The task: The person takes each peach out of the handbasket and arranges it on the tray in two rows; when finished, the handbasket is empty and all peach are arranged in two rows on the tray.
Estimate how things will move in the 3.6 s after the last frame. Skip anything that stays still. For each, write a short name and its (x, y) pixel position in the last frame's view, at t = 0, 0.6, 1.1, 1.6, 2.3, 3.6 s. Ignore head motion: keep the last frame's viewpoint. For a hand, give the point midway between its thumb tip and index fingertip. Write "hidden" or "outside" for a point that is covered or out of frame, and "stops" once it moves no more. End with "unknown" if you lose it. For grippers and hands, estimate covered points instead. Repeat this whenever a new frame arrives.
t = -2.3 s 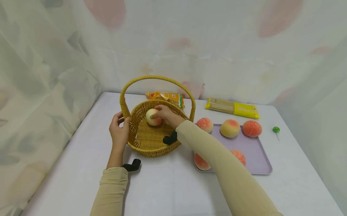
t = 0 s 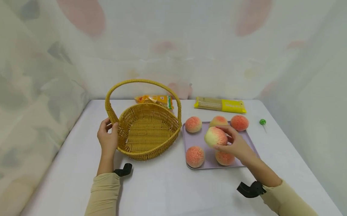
pale yellow and pink peach: (216, 137) (251, 145) (238, 145) (241, 145) (250, 144) (254, 154)
pale yellow and pink peach: (225, 157) (238, 157) (227, 155) stops
right hand: (211, 136) (250, 144) (236, 142) (239, 143) (249, 142) (249, 154)

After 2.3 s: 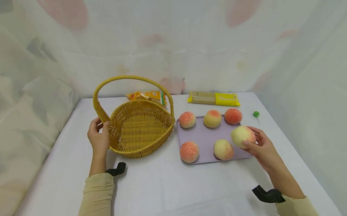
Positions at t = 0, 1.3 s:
pale yellow and pink peach: (243, 137) (248, 147)
right hand: (242, 136) (242, 147)

